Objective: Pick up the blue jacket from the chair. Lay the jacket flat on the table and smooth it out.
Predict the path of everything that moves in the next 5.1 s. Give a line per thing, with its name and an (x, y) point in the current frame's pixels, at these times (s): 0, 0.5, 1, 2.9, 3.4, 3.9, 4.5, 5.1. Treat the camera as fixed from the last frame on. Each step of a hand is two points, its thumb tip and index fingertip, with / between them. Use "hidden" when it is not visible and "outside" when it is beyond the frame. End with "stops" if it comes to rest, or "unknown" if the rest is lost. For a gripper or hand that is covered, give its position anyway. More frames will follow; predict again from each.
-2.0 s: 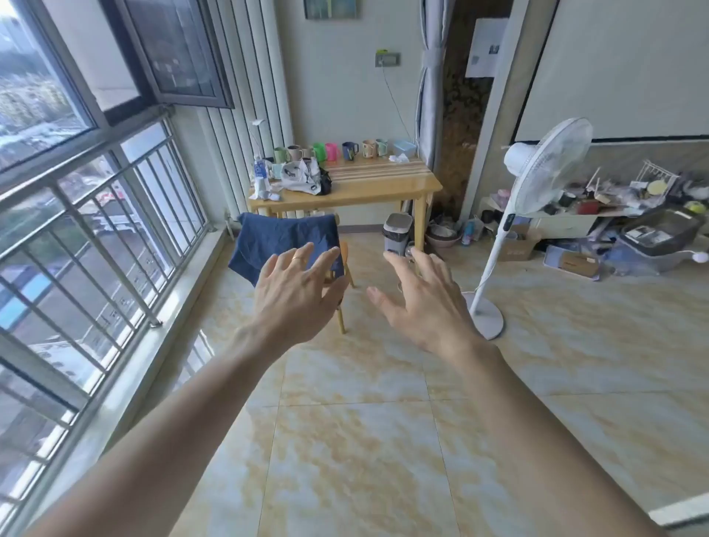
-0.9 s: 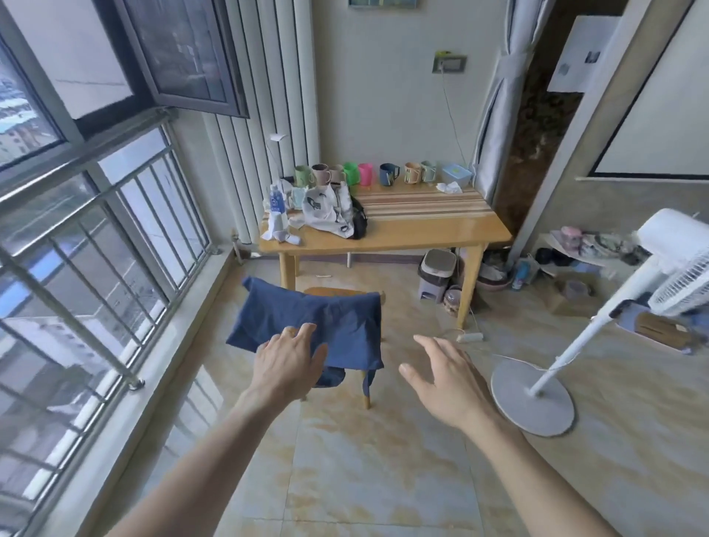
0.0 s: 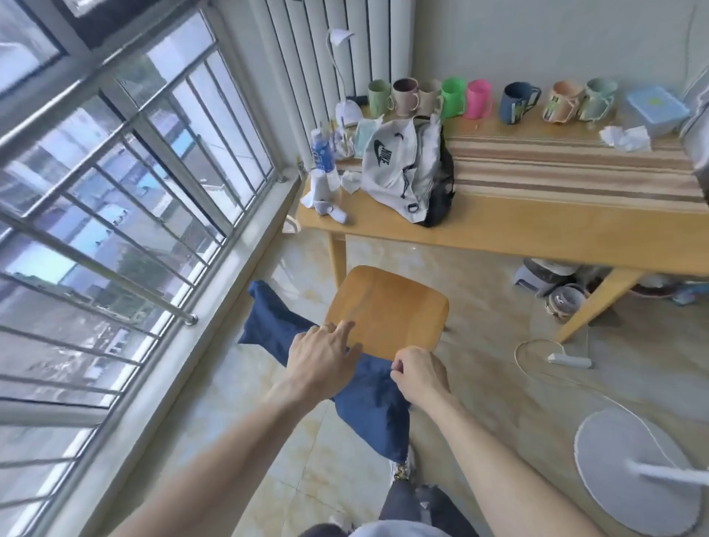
blue hooded jacket: (357, 382) (369, 376) (420, 438) outside outside outside outside outside
left hand: (359, 338)/(351, 315) (371, 299)/(371, 291) (415, 281)/(510, 266) outside (692, 77)/(684, 85) outside outside outside
right hand: (398, 369)/(396, 374) (377, 285)/(375, 284) (609, 307)/(587, 316) outside outside outside outside outside

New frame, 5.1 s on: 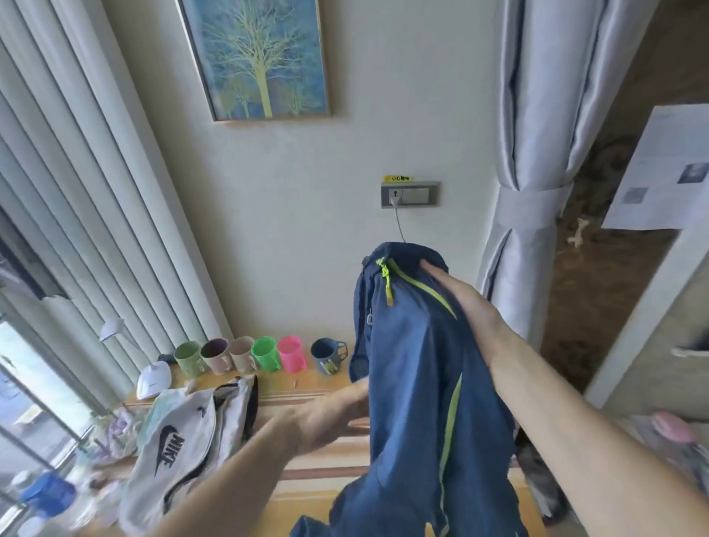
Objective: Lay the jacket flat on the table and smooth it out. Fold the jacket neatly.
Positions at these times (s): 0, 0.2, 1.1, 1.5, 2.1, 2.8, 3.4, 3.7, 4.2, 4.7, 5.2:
blue hooded jacket: (427, 399) (413, 383) (366, 347) (384, 366) (360, 433) (369, 484) (369, 474) (365, 439) (367, 455) (364, 461) (366, 470)
left hand: (387, 380)/(407, 399) (390, 390)/(395, 404) (305, 289)/(302, 292) (262, 356)/(280, 340) (281, 356)/(276, 353) (299, 522)/(302, 493) (305, 496)/(298, 488) (340, 396)/(338, 383) (330, 422)/(330, 422) (343, 427)/(333, 430) (337, 446)/(320, 458)
right hand: (419, 261)/(392, 274) (410, 256)/(382, 273) (450, 258)/(437, 242) (491, 232)/(468, 229) (414, 325)/(414, 324) outside/(450, 513) (439, 477)/(446, 471) (390, 345)/(399, 361) (405, 454)/(397, 465) (378, 419)/(378, 408) (397, 443)/(412, 444)

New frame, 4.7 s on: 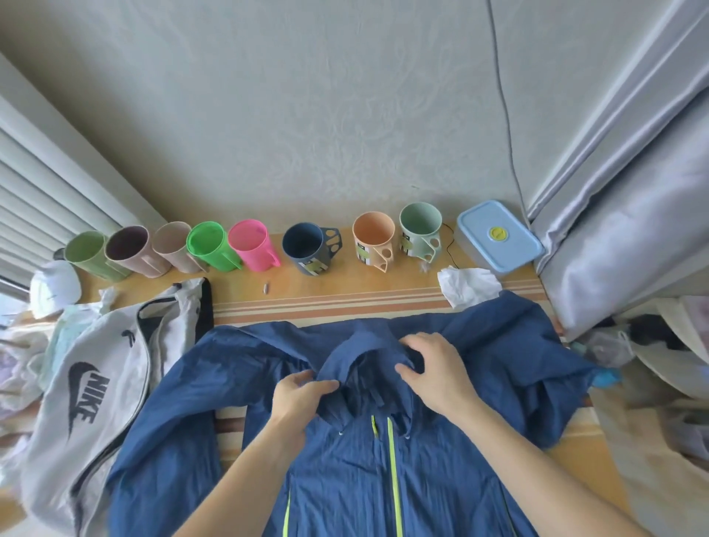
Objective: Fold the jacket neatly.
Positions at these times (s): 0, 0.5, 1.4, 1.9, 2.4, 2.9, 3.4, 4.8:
blue hooded jacket: (377, 432) (380, 439) (393, 428) (396, 435) (378, 447) (378, 441) (377, 440) (322, 482)
left hand: (341, 380)/(325, 375) (334, 407)/(308, 410) (420, 430)/(408, 391) (361, 388)/(374, 393) (238, 433)/(267, 407) (262, 398)/(265, 385) (295, 418)/(285, 455) (3, 401)/(10, 384)
right hand: (398, 366)/(397, 347) (430, 405)/(447, 394) (622, 394)/(624, 380) (446, 478)/(442, 483) (464, 387)/(481, 352) (544, 351)/(539, 352) (425, 405)/(445, 358) (275, 382)/(274, 359)

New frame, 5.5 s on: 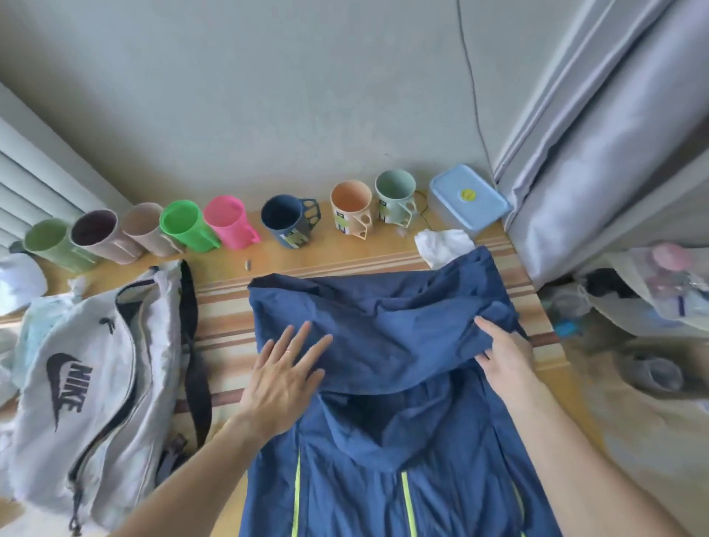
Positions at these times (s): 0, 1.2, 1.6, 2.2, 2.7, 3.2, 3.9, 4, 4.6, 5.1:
blue hooded jacket: (388, 393) (395, 429) (403, 471) (411, 391) (389, 349) (383, 345) (457, 295) (476, 305) (466, 334) (455, 365)
left hand: (315, 372)/(321, 340) (272, 534)/(247, 532) outside (233, 392)/(243, 375) (343, 347)/(348, 317) (286, 365)/(249, 374) (517, 342)/(515, 297) (561, 366)/(566, 335) (441, 345)/(420, 306) (408, 381)/(396, 354)
right hand: (474, 316)/(484, 313) (521, 507)/(535, 471) outside (554, 321)/(557, 322) (413, 329)/(406, 311) (367, 356)/(367, 321) (524, 290)/(493, 293) (527, 302)/(523, 304) (483, 363)/(482, 340) (492, 446)/(470, 395)

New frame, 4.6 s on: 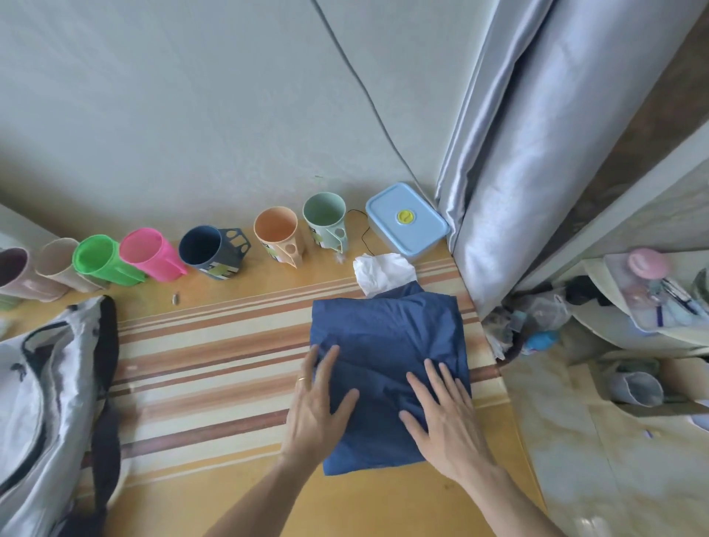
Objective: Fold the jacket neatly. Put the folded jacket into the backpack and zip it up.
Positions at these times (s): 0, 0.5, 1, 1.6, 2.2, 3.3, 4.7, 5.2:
blue hooded jacket: (388, 376) (376, 414) (346, 392) (336, 363) (396, 343) (49, 526) outside outside
light grey Nike bag: (50, 421) (50, 421) (50, 421) (50, 421) (50, 421) (50, 421) (52, 462) (47, 459)
left hand: (356, 391)/(337, 347) (319, 434)/(311, 400) (328, 452)/(328, 431) (304, 366)/(274, 384) (402, 396)/(422, 380) (144, 497)/(138, 421) outside outside
right hand: (404, 409)/(411, 379) (415, 502)/(394, 442) (387, 403)/(397, 398) (358, 390)/(356, 356) (421, 357)/(425, 318) (158, 459)/(224, 377) outside outside

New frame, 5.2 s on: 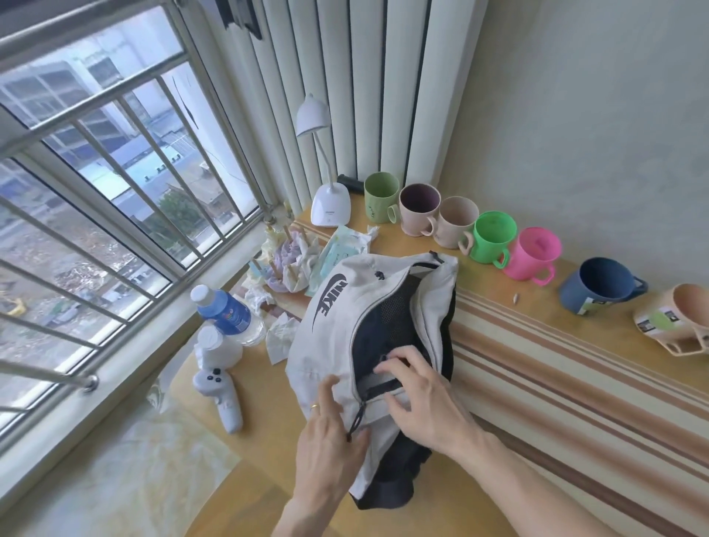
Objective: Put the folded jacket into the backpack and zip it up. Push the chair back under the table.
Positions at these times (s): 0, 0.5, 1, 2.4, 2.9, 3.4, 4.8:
wooden chair: (238, 507) (238, 507) (238, 507) (238, 507) hidden hidden outside
left hand: (368, 429)/(346, 385) (355, 430)/(355, 436) (350, 412)/(338, 423) outside unknown
right hand: (387, 394)/(376, 370) (355, 421)/(348, 406) (352, 393)/(355, 396) outside unknown

